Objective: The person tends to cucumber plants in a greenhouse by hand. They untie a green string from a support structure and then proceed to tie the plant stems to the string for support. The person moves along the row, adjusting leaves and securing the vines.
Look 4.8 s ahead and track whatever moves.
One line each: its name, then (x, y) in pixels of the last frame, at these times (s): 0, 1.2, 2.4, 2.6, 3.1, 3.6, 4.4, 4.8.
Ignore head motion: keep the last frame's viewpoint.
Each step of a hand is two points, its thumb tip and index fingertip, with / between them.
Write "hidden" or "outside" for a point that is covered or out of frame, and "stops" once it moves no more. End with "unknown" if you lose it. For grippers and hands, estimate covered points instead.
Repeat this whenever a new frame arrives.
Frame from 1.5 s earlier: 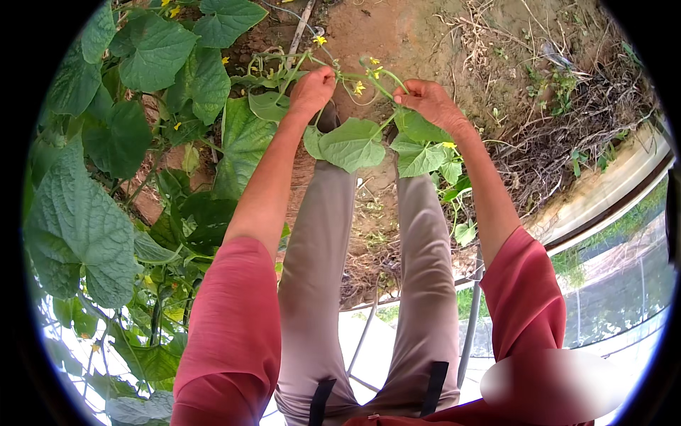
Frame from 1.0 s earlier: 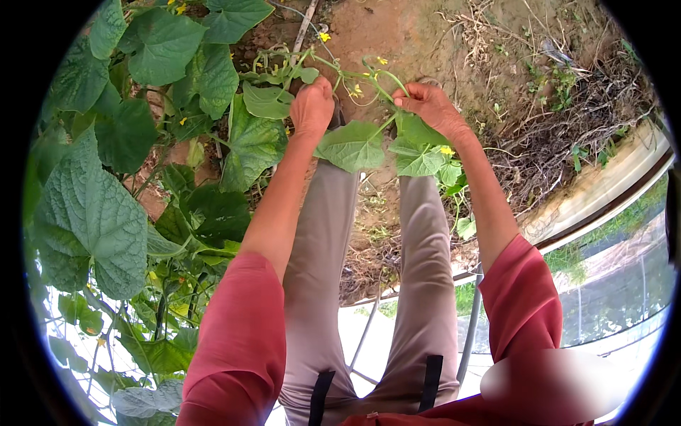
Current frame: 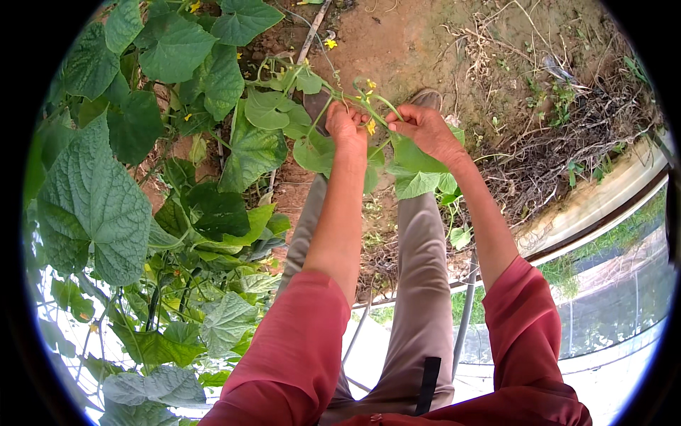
cucumber vine with yellow flowers: (362, 104) (366, 101) (375, 91) (377, 88) (389, 91) (403, 82) stops
left hand: (344, 103)/(346, 101) (332, 96)/(335, 92) (347, 71)/(344, 78) (328, 59)/(323, 55) (385, 85)/(380, 82) (396, 61)/(385, 64) (414, 104)/(414, 100) (421, 113)/(424, 110)
right hand: (392, 127)/(392, 124) (393, 125)/(389, 117) (403, 111)/(399, 103) (412, 108)/(406, 102) (488, 89)/(486, 77) (469, 150)/(465, 146) (459, 154)/(459, 147) (447, 128)/(444, 125)

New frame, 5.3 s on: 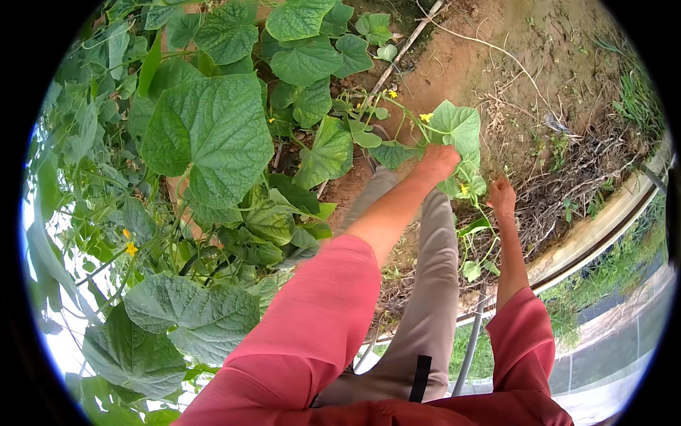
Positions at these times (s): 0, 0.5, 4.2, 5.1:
cucumber vine with yellow flowers: (436, 136) (450, 138) hidden hidden
left hand: (450, 163)/(454, 163) (419, 195)/(419, 168) unknown
right hand: (494, 185)/(494, 187) (550, 203)/(549, 201) unknown

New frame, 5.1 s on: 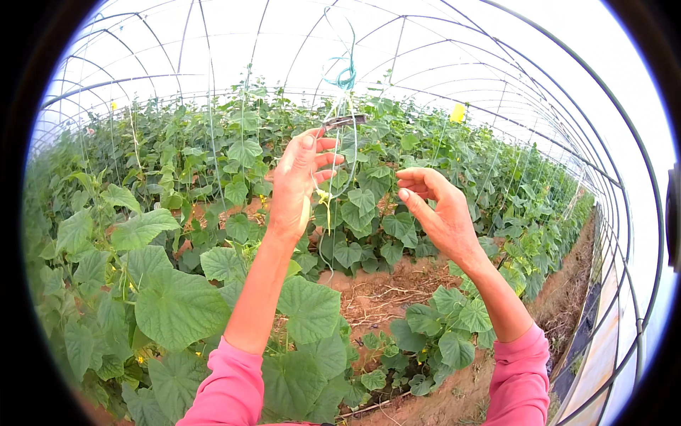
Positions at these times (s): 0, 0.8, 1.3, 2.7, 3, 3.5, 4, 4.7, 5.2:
green support string: (346, 91) (367, 81) (364, 87) (420, 146) (409, 176) (376, 154) (368, 118) (382, 123) (389, 182)
dark gray plant clip: (344, 120) (360, 132) (370, 142) (419, 270) (404, 282) (367, 298) (340, 241) (344, 248) (351, 264)
left hand: (303, 137)/(321, 131) (355, 91)/(359, 90) (363, 98)/(363, 102) (386, 124)/(388, 128) (397, 147)/(415, 149) (373, 169)/(387, 178) (361, 116)/(354, 112) (373, 115)/(365, 116) (306, 98)/(309, 97)
right hand: (407, 191)/(406, 175) (387, 53)/(377, 57) (368, 104)/(373, 97) (433, 225)/(430, 226) (423, 231)/(413, 246) (414, 165)/(412, 139) (381, 121)/(380, 114) (398, 119)/(398, 110) (468, 135)/(468, 133)

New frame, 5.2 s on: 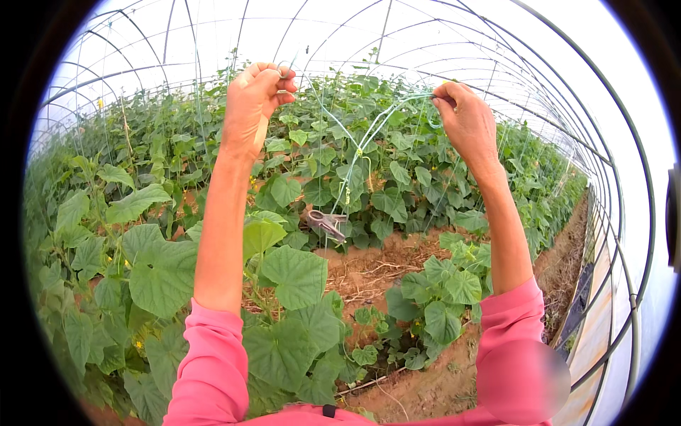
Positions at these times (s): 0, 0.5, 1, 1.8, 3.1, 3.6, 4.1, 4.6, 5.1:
cucumber vine with yellow flowers: hidden (366, 415) (366, 415) (366, 415) (366, 415) (366, 415) (366, 415) (362, 415) (375, 399)
green support string: (360, 144) (383, 221) (315, 332) (357, 381) (325, 412) (321, 405) (323, 411) (314, 408) (311, 383)
dark gray plant clip: (327, 224) (381, 298) hidden hidden (343, 418) (345, 411) (346, 413) (343, 413) (340, 404)
left hand: (278, 72)/(282, 71) (370, 193)/(361, 171) (349, 321)/(360, 345) (341, 368)/(346, 383) (336, 423)/(335, 424) (335, 413)/(336, 414) (335, 410)/(335, 409) (354, 414)/(356, 410) (363, 399)/(360, 395)
right hand: (437, 99)/(437, 97) (400, 257)/(396, 254) (355, 391)/(354, 389) outside (338, 423)/(341, 422) (337, 415)/(343, 415) (336, 419)/(340, 418) (332, 416)/(337, 416) (331, 405)/(332, 406)

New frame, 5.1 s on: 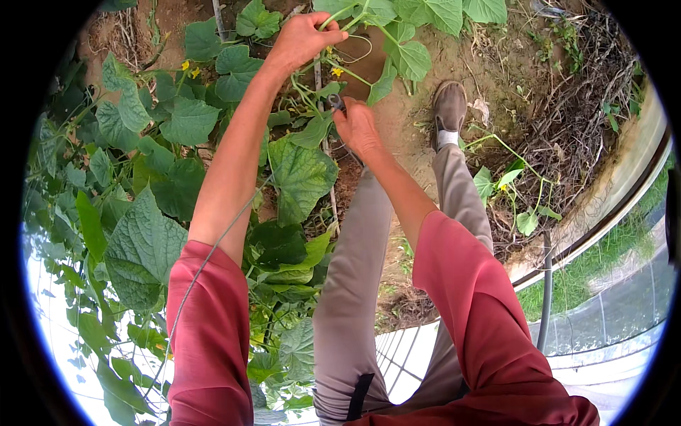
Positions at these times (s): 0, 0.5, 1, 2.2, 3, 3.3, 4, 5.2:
cucumber vine with yellow flowers: (356, 23) (347, 36) (344, 47) (381, 51) (366, 233) (373, 248) (335, 303) (192, 292)
green support string: (243, 211) (235, 205) (238, 205) outside outside outside outside (223, 393)
dark gray plant clip: (336, 103) (321, 76) (324, 76) (321, 89) hidden hidden hidden hidden
left hand: (348, 35)/(333, 37) (349, 44)/(335, 43) (349, 52)/(337, 53) (293, 81)/(299, 70) (432, 245)/(418, 231) (427, 272)/(417, 263) (382, 316)/(359, 301) (190, 305)/(195, 298)
right hand: (337, 111)/(343, 106) (319, 85)/(325, 81) (318, 76)/(321, 82) (538, 25)/(526, 16) (477, 283)/(467, 251) (567, 205)/(551, 153) (201, 259)/(207, 240) (324, 147)/(314, 147)

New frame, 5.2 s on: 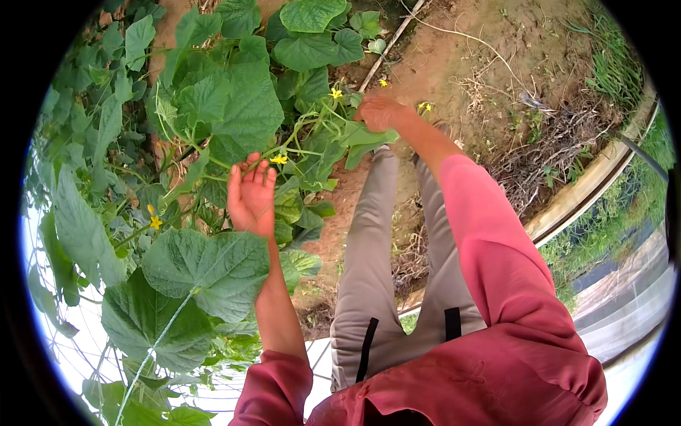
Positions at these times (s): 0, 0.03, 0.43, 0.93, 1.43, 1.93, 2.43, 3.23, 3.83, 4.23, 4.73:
cucumber vine with yellow flowers: (293, 138) (292, 139) (285, 102) (310, 46) (380, 22) (442, 80) (372, 150) (358, 188) (355, 192) (355, 185) (351, 178)
green support string: (191, 294) (195, 296) (232, 237) (249, 188) (259, 192) (259, 192) (259, 192) (131, 242) (140, 258) (137, 260) (223, 181)
left hand: (232, 171)/(242, 165) (231, 169)/(242, 164) (217, 122)/(231, 122) (240, 38)/(249, 44) outside (453, 63)/(448, 72) (317, 177)/(318, 165) (343, 244)/(343, 234) (336, 251)/(330, 235) (339, 242)/(339, 234) (321, 234)/(315, 223)
right hand: (369, 120)/(356, 119) (369, 124)/(357, 123) (367, 109)/(365, 104) (373, 112)/(362, 95) (436, 105)/(430, 80) (446, 71)/(437, 55) (375, 215)/(371, 197) (392, 149)/(381, 137) (379, 140)/(379, 137) (332, 129)/(311, 107) (344, 107)/(345, 103)

